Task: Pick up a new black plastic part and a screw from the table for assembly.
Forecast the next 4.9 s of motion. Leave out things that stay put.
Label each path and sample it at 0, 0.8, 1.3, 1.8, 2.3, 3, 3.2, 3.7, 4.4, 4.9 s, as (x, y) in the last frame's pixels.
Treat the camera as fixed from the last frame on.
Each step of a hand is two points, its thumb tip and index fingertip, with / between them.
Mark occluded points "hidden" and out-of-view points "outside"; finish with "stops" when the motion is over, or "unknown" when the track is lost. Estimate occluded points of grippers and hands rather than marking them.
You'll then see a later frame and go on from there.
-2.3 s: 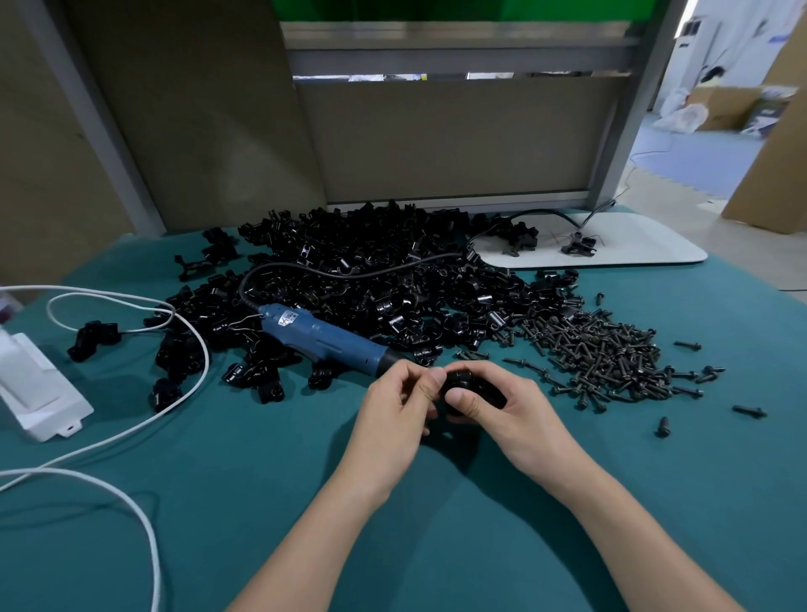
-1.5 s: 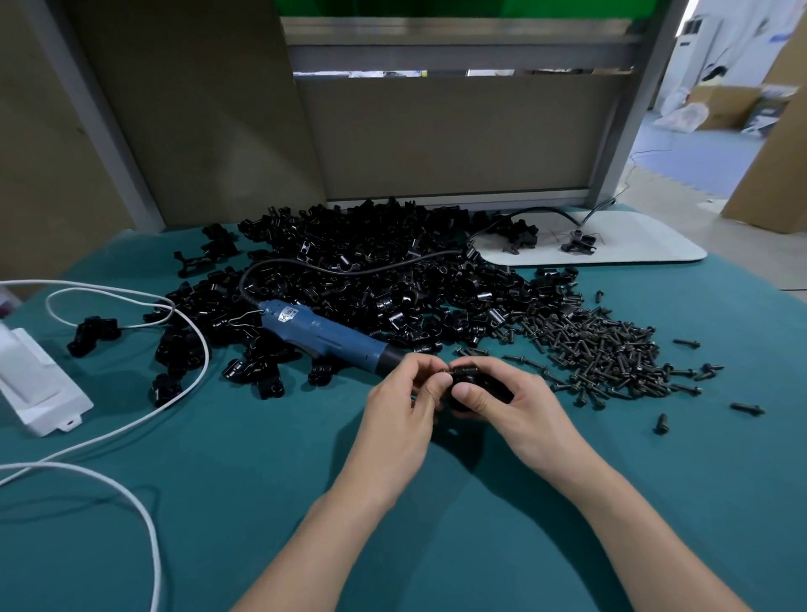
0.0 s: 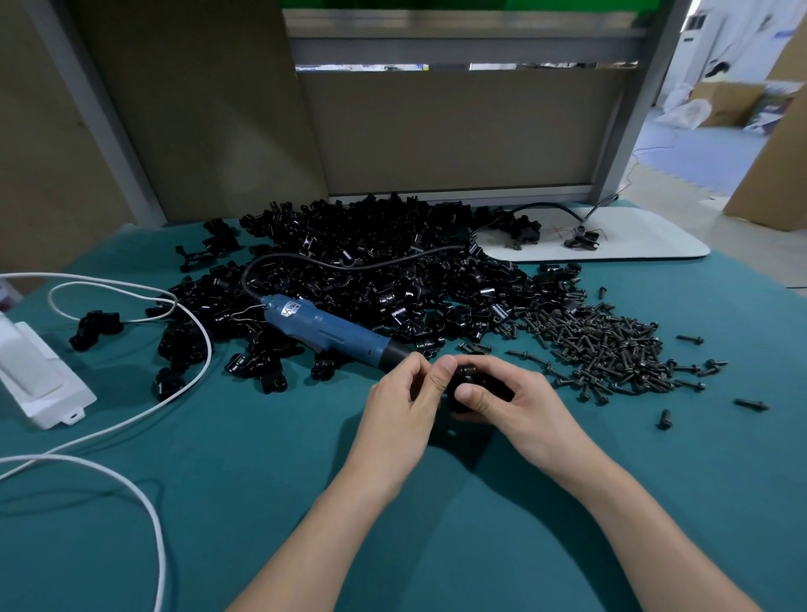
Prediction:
black plastic clamp part: (477, 384) (477, 383) (475, 385) (583, 330) (583, 343) (493, 362) (494, 364) (494, 364) (492, 371) (495, 373)
left hand: (454, 355)/(438, 394) (447, 358)/(450, 366) (448, 365)/(446, 380) (502, 350)/(506, 337) (513, 351)/(527, 329) (469, 364)/(479, 352) (476, 371)/(485, 363) (474, 362)/(473, 370) (479, 370)/(474, 387) (483, 377)/(479, 379)
right hand: (457, 385)/(445, 360) (458, 375)/(446, 360) (457, 381)/(443, 365) (603, 306)/(562, 308) (603, 317)/(567, 318) (499, 341)/(471, 343) (498, 342)/(472, 344) (501, 343)/(474, 344) (494, 350)/(470, 353) (492, 351)/(469, 352)

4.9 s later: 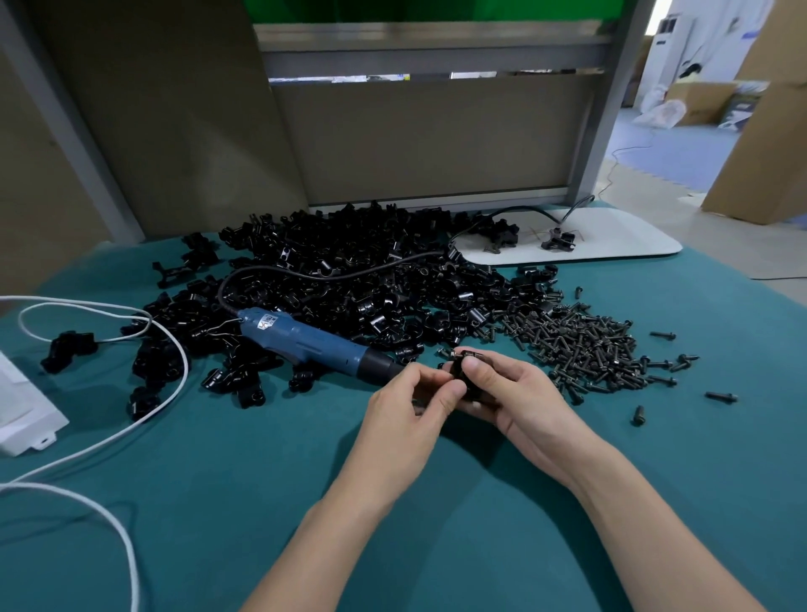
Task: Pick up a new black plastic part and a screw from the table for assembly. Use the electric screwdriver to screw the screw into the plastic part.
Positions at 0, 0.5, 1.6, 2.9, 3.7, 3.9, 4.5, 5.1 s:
black plastic clamp part: (469, 377) (469, 381) (464, 385) (459, 391) (459, 389) (462, 385) (462, 387) (492, 362)
left hand: (458, 382)/(454, 384) (446, 404)/(451, 400) (435, 376)/(440, 372) (420, 358)/(439, 392) (430, 370)/(434, 380) (431, 365)/(432, 378) (433, 366)/(440, 381) (337, 321)/(272, 337)
right hand: (464, 356)/(444, 358) (459, 366)/(443, 357) (446, 376)/(432, 360) (435, 391)/(425, 375) (439, 391)/(429, 374) (441, 387)/(432, 369) (441, 391)/(433, 367) (473, 346)/(473, 335)

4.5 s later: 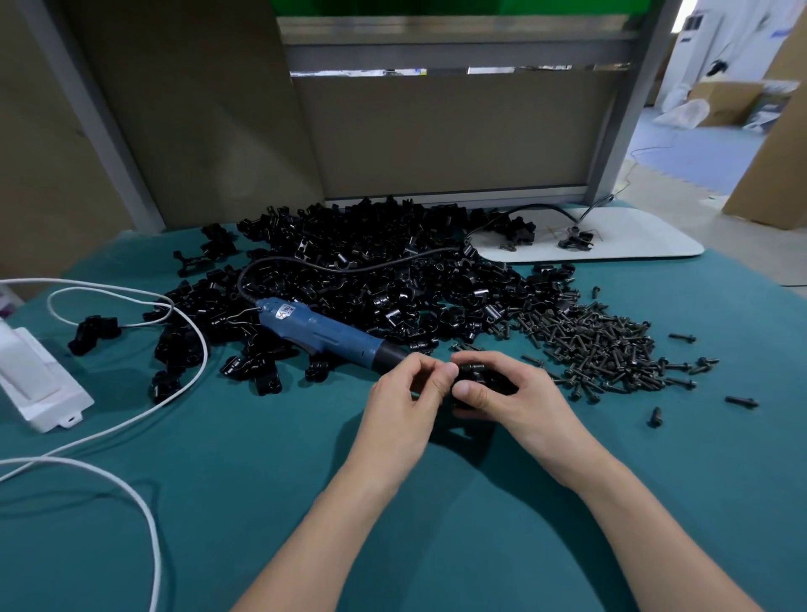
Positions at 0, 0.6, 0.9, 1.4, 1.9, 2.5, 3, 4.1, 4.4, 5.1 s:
blue electric screwdriver: (335, 338) (345, 340) (353, 299) (350, 287) (357, 295) (372, 297) (373, 300) (342, 298) (354, 306) (338, 329)
black plastic clamp part: (478, 381) (508, 358) (520, 351) (509, 345) (506, 349) (516, 357) (519, 355) (505, 357) (498, 360) (474, 388)
left hand: (449, 360)/(456, 375) (353, 313)/(289, 327) (366, 291)/(352, 297) (362, 256)/(356, 269) (376, 269)/(369, 279) (386, 276)/(378, 282) (386, 276)/(377, 283) (345, 273)/(325, 287) (374, 302)/(316, 294) (450, 373)/(448, 388)
right hand: (457, 384)/(449, 360) (490, 342)/(490, 331) (500, 335)/(499, 323) (491, 336)/(486, 325) (481, 349)/(480, 331) (482, 368)/(488, 324) (482, 362)/(488, 324) (482, 360)/(487, 348) (476, 360)/(480, 354) (447, 406)/(455, 375)

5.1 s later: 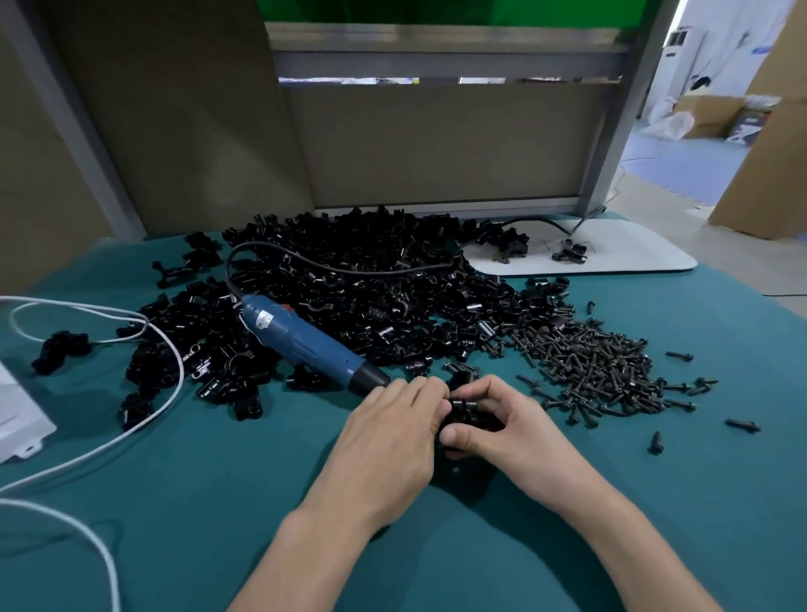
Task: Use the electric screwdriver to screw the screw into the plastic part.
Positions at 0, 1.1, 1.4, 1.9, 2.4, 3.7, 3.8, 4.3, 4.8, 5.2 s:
blue electric screwdriver: (322, 352) (322, 352) (322, 352) (322, 352) (325, 355) (389, 311) (389, 312) (362, 307) (337, 317) (341, 319)
black plastic clamp part: (468, 415) (471, 404) (472, 403) (470, 403) (493, 391) (473, 388) (473, 389) (500, 371) (493, 379) (490, 383)
left hand: (443, 400)/(440, 415) (438, 391)/(435, 404) (439, 393)/(436, 406) (440, 389)/(437, 404) (307, 303)/(274, 325) (352, 252)/(404, 262) (359, 257)/(404, 263) (354, 251)/(357, 270) (326, 274)/(327, 291) (333, 278)/(333, 293)
right hand: (439, 436)/(447, 400) (440, 420)/(447, 384) (441, 417)/(447, 391) (440, 403)/(446, 386) (471, 377)/(466, 364) (427, 410)/(445, 370) (428, 409)/(445, 372) (473, 376)/(478, 346) (458, 386)/(472, 358) (465, 386)/(471, 364)

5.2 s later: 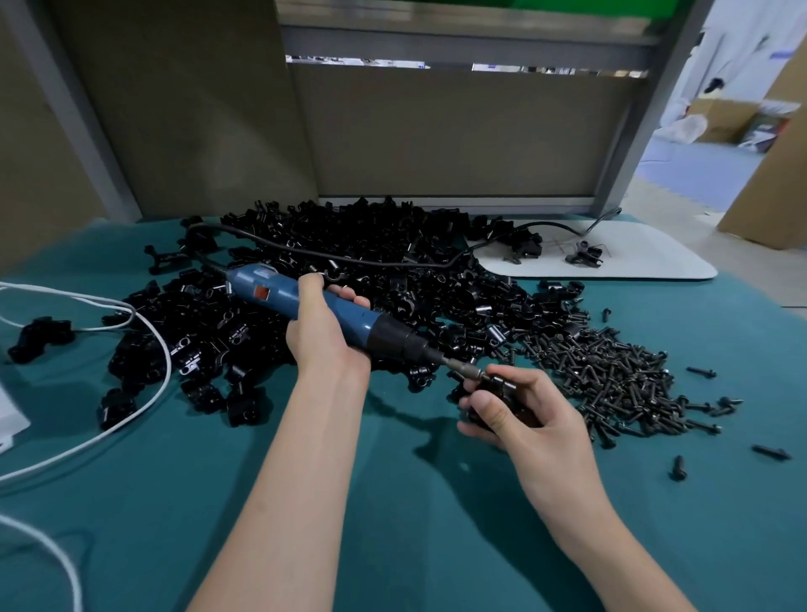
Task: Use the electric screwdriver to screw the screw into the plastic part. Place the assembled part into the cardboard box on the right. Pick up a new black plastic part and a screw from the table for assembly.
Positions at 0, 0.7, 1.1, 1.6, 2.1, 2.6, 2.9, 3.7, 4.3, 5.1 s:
blue electric screwdriver: (343, 318) (335, 321) (334, 335) (344, 334) (347, 345) (338, 352) stops
black plastic clamp part: (504, 399) (511, 401) (519, 400) (519, 400) (500, 407) (486, 420) (512, 402) (617, 389) (617, 384) (495, 422)
dark metal screw: hidden hidden hidden hidden hidden (450, 398) (450, 388) (502, 261) hidden hidden
dark metal screw: hidden hidden hidden hidden hidden hidden hidden (553, 396) (554, 403) (463, 393)
left hand: (337, 274)/(335, 290) (330, 279)/(326, 295) (266, 278)/(322, 296) (295, 270)/(337, 288) (331, 311)/(308, 322) (446, 400)/(458, 397) (436, 384)/(448, 379) (497, 253)/(474, 229) (536, 387)/(543, 362) (452, 394)/(454, 390)
right hand: (477, 401)/(484, 375) (473, 405)/(484, 372) (483, 393)/(487, 367) (483, 392)/(486, 366) (464, 408)/(472, 382) (456, 426)/(458, 391) (481, 397)/(486, 366) (630, 354)/(624, 343) (630, 355)/(621, 340) (452, 427)/(464, 390)

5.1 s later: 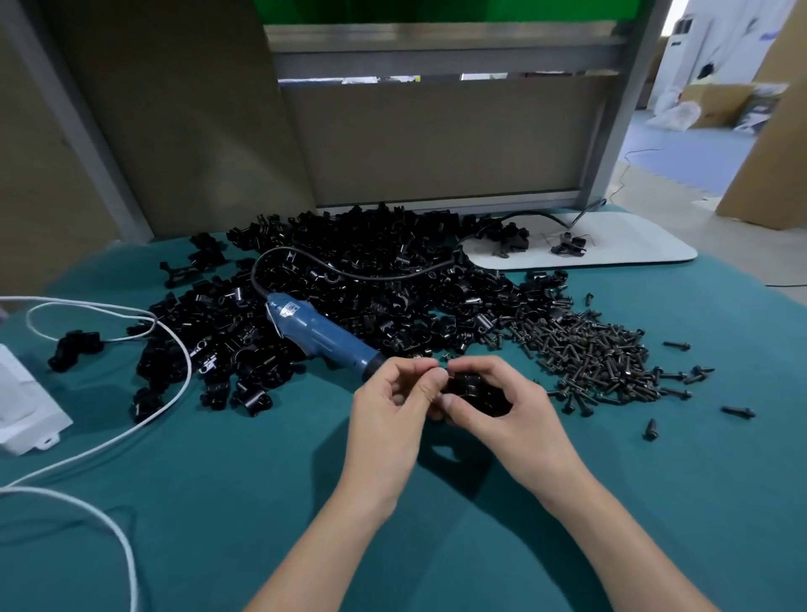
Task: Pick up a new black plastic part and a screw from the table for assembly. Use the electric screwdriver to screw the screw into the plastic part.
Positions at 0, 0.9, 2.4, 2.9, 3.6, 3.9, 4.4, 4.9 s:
blue electric screwdriver: (338, 344) (338, 344) (338, 344) (338, 344) (339, 315) (358, 268) (360, 286) (365, 284)
black plastic clamp part: (477, 394) (474, 397) (470, 404) (467, 409) (510, 370) stops
dark metal screw: (444, 367) (444, 373) (440, 390) (444, 395) hidden hidden hidden hidden
left hand: (438, 372)/(440, 369) (442, 373)/(443, 374) (438, 390)/(441, 393) (439, 395)/(443, 393) (366, 299)/(356, 301) (382, 240)/(375, 254) (386, 265)/(377, 277) (390, 264)/(383, 275)
right hand: (440, 401)/(448, 367) (438, 408)/(444, 372) (435, 417)/(439, 382) (444, 405)/(431, 385) (512, 342)/(490, 344) (502, 350)/(487, 347) stops

